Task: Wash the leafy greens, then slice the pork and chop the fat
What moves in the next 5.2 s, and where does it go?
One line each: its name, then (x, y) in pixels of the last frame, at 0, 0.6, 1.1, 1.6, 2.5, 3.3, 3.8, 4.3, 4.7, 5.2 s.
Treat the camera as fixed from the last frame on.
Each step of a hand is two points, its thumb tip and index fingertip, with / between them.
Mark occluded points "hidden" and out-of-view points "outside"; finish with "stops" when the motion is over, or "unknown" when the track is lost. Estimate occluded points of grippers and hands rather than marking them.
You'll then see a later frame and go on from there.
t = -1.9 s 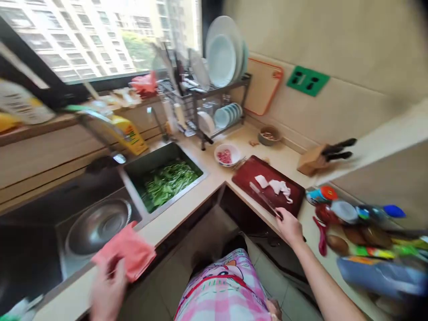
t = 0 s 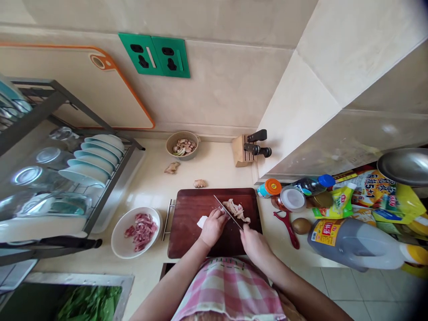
steel cleaver with black handle: (231, 216) (240, 227) (235, 218) (223, 209) (232, 221) (234, 226) (229, 216) (209, 205) (233, 221) (217, 211)
left hand: (228, 219)/(231, 218) (226, 221)/(228, 215) (226, 221)/(228, 217) (225, 221)/(226, 217) (224, 222)/(225, 218) (224, 220)/(224, 218) (223, 223)/(224, 218) (222, 221)/(224, 218) (222, 222)/(223, 219) (220, 218)/(221, 214)
right hand: (244, 231)/(244, 233) (254, 243)/(253, 247) (251, 238)/(250, 241) (236, 224)/(236, 227) (250, 241)/(249, 244) (253, 245)/(252, 249) (241, 231)/(241, 233) (226, 219)/(225, 218) (251, 242)/(250, 244) (233, 227)/(232, 227)

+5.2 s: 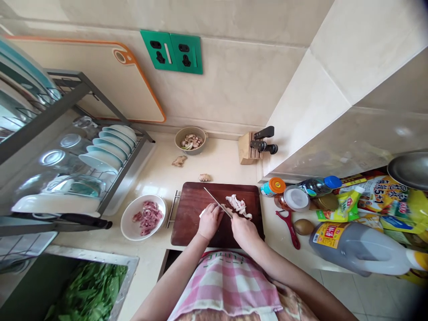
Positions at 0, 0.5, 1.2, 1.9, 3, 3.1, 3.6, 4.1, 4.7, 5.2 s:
steel cleaver with black handle: (220, 204) (230, 206) (231, 221) (223, 209) (235, 224) (223, 210) (224, 201) (215, 203) (227, 206) (225, 212)
left hand: (222, 211)/(223, 208) (226, 219)/(227, 217) (226, 217)/(227, 215) (226, 218)/(228, 214) (226, 217)/(226, 214) (225, 216)/(227, 213) (225, 217)/(226, 217) (223, 215)/(226, 212) (225, 217)/(226, 216) (224, 216)/(226, 212)
right hand: (234, 220)/(233, 221) (239, 222)/(239, 225) (242, 233)/(242, 235) (237, 229)/(237, 230) (248, 237)/(247, 242) (240, 227)/(239, 230) (234, 215)/(234, 217) (234, 220)/(233, 221) (237, 222)/(237, 224) (242, 230)/(242, 233)

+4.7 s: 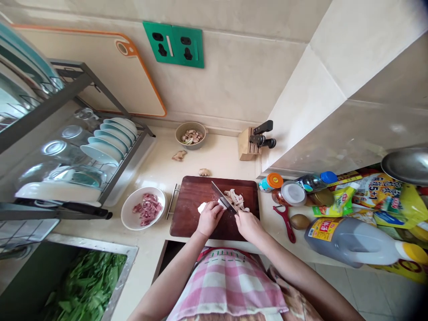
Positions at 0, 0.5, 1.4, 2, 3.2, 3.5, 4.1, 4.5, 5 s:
steel cleaver with black handle: (225, 200) (224, 205) (229, 205) (214, 192) (226, 201) (238, 207) (238, 207) (241, 210) (244, 211)
right hand: (235, 214)/(235, 217) (240, 222)/(240, 225) (243, 221)/(243, 225) (231, 210)/(230, 211) (237, 214)/(238, 217) (249, 221)/(249, 226) (250, 222)/(250, 227) (257, 224)/(258, 230) (259, 223)/(261, 230)

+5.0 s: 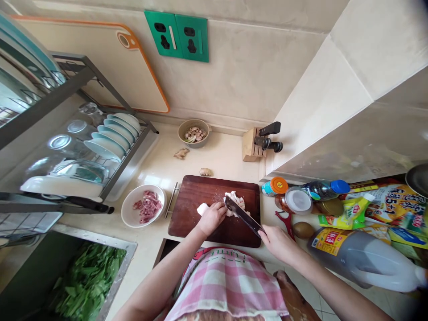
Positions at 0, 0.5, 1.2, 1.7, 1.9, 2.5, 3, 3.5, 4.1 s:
steel cleaver with black handle: (243, 216) (241, 217) (236, 212) (230, 205) (239, 217) (239, 214) (237, 218) (227, 212) (233, 215)
strip of pork fat: (229, 211) (229, 212) (229, 212) (229, 214) (228, 213) (227, 215) (226, 219) (226, 217) (229, 220)
left hand: (227, 214)/(229, 211) (226, 216)/(230, 213) (227, 213)/(230, 212) (226, 213)/(229, 213) (227, 213)/(229, 213) (224, 214)/(225, 215) (225, 221)/(227, 220) (225, 219)/(228, 217) (226, 223)/(230, 219)
right hand: (259, 231)/(260, 237) (257, 233)/(258, 240) (249, 228)/(250, 234) (240, 219)/(241, 224) (255, 234)/(256, 241) (251, 230)/(252, 237) (249, 236)/(251, 244) (240, 229)/(241, 234) (247, 231)/(249, 237)

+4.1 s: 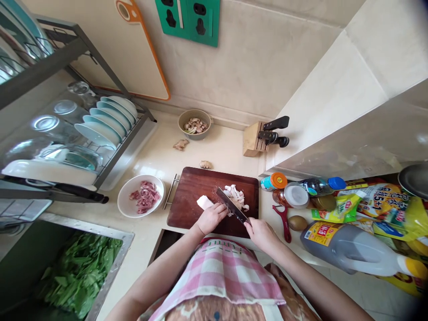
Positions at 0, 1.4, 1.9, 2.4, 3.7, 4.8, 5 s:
steel cleaver with black handle: (233, 207) (228, 205) (234, 211) (230, 196) (235, 201) (229, 211) (214, 186)
white chunk of pork fat: (204, 202) (204, 202) (204, 202) (204, 202) (218, 206) (221, 203) (220, 200)
left hand: (226, 215)/(230, 211) (226, 212)/(229, 212) (225, 212)/(228, 212) (225, 212)/(226, 213) (213, 210)/(216, 204) (222, 207)/(224, 203) (222, 206)/(224, 204)
right hand: (247, 222)/(248, 228) (239, 220)/(240, 225) (247, 226)/(248, 231) (239, 211)/(239, 217) (243, 215)/(241, 217) (240, 226)/(239, 225) (228, 207)/(227, 204)

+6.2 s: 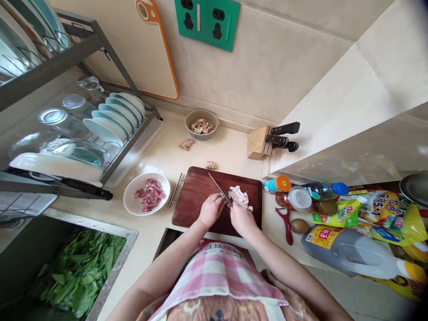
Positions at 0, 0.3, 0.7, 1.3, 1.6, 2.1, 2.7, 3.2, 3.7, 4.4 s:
steel cleaver with black handle: (221, 192) (223, 195) (230, 205) (232, 201) (215, 186) (230, 211) (224, 196) (231, 216) (226, 201) (229, 204)
right hand: (233, 208)/(232, 207) (233, 210)/(231, 205) (246, 230)/(244, 228) (246, 223)/(244, 224) (229, 206)/(227, 206) (243, 227)/(240, 225) (235, 217)/(233, 216) (246, 238)/(243, 238) (237, 218)/(235, 217) (243, 225)/(241, 226)

